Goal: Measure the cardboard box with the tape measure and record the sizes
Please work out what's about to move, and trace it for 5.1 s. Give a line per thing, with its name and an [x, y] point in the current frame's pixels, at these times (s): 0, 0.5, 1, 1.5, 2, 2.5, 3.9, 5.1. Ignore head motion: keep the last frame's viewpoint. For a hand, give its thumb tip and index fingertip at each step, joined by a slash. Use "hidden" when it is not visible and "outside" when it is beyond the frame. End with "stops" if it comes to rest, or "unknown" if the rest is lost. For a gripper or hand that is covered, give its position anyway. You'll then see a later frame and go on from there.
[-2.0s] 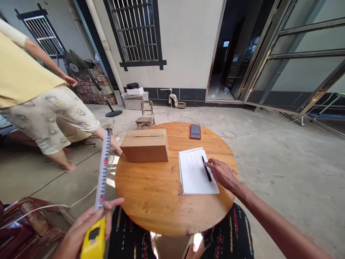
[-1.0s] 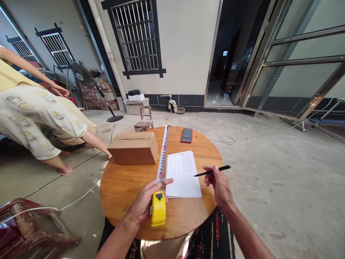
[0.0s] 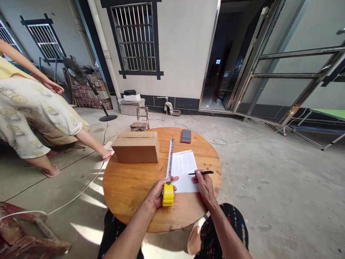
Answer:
yellow tape measure: [168, 194] [170, 194] [175, 187] [175, 188] [175, 190] [175, 189] [174, 188] [176, 186]
black pen: [201, 173] [200, 174] [200, 173] [200, 173] [198, 165] [199, 168] [195, 163] [193, 147]
left hand: [172, 179]/[174, 179] [174, 177]/[174, 177] [178, 170]/[179, 172] [178, 171]/[179, 175] [179, 173]/[180, 176] [178, 173]/[179, 176] stops
right hand: [198, 171]/[195, 173] [197, 172]/[194, 173] [196, 171]/[194, 174] [196, 171]/[194, 174] [191, 164]/[191, 166] [191, 166]/[190, 169] [191, 162]/[192, 172] [191, 144]/[192, 153]

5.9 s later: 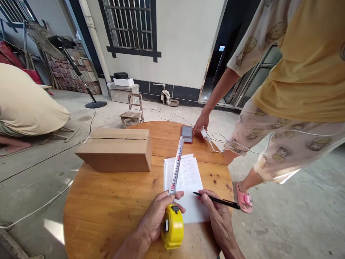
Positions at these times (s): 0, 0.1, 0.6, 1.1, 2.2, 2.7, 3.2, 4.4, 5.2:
black pen: [217, 200] [217, 200] [213, 203] [213, 203] [219, 203] [215, 200] [207, 196] [203, 199] [202, 199]
right hand: [205, 195]/[201, 193] [204, 196]/[200, 194] [200, 198]/[197, 197] [200, 199]/[196, 198] [205, 199]/[201, 196] [211, 195]/[205, 186] [210, 193]/[203, 185] [214, 194]/[206, 186] [209, 195]/[200, 192]

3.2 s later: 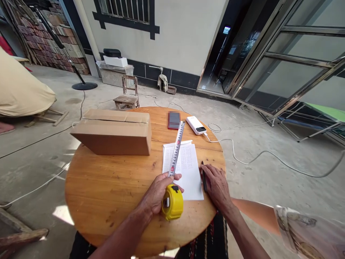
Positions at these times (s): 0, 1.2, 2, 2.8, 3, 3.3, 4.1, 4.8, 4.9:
black pen: [204, 177] [200, 180] [199, 180] [218, 163] [219, 165] [214, 172] [210, 177] [201, 169] [202, 169]
right hand: [206, 175]/[200, 168] [210, 175]/[203, 169] [205, 176]/[197, 174] [214, 163]/[212, 163] [215, 163]/[214, 162] [209, 170]/[208, 168] [201, 173]/[198, 171] [191, 164]/[188, 169] [191, 165]/[189, 169]

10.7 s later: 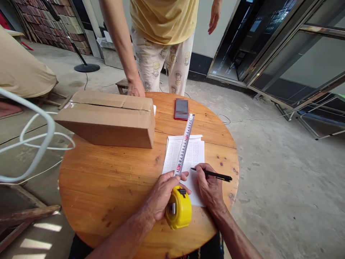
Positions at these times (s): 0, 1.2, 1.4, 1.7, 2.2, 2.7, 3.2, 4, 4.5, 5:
black pen: [212, 174] [214, 173] [213, 173] [212, 173] [212, 173] [224, 174] [221, 171] [206, 184] stops
left hand: [184, 175]/[184, 180] [184, 176]/[184, 181] [184, 175]/[184, 181] [184, 176]/[184, 181] [184, 176]/[184, 180] [185, 175]/[185, 180] [185, 175]/[185, 180] [184, 176]/[184, 179] [183, 178]/[186, 177] [185, 185]/[190, 183]
right hand: [199, 167]/[196, 171] [200, 167]/[197, 170] [200, 167]/[197, 170] [199, 167]/[196, 171] [199, 168]/[197, 172] [209, 163]/[206, 162] [208, 163]/[204, 161] [216, 166]/[209, 157] [218, 165]/[213, 158] [220, 164]/[215, 157]

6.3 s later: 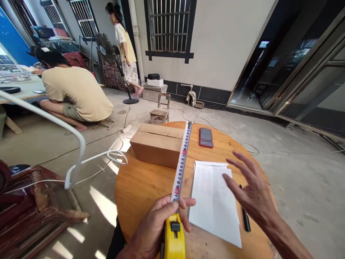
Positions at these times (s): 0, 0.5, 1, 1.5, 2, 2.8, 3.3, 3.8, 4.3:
yellow tape measure: [174, 237] [142, 232] [128, 240] [142, 251] outside outside outside outside outside
brown cardboard box: [159, 145] [156, 144] [157, 157] [160, 160] [160, 160] [159, 160] [154, 180] [157, 181] [154, 184]
left hand: [179, 200]/[185, 206] [150, 202]/[159, 204] [139, 209]/[144, 217] [145, 210]/[158, 215] [145, 217]/[157, 219] [110, 213]/[118, 222] [80, 232]/[84, 250] [76, 234]/[82, 248] [100, 211]/[97, 230]
right hand: [227, 174]/[226, 161] [168, 160]/[168, 128] [174, 173]/[169, 140] [186, 201]/[179, 183] outside/[159, 240] [176, 171]/[168, 140] [193, 176]/[165, 157] [177, 170]/[183, 152] [177, 176]/[186, 145]

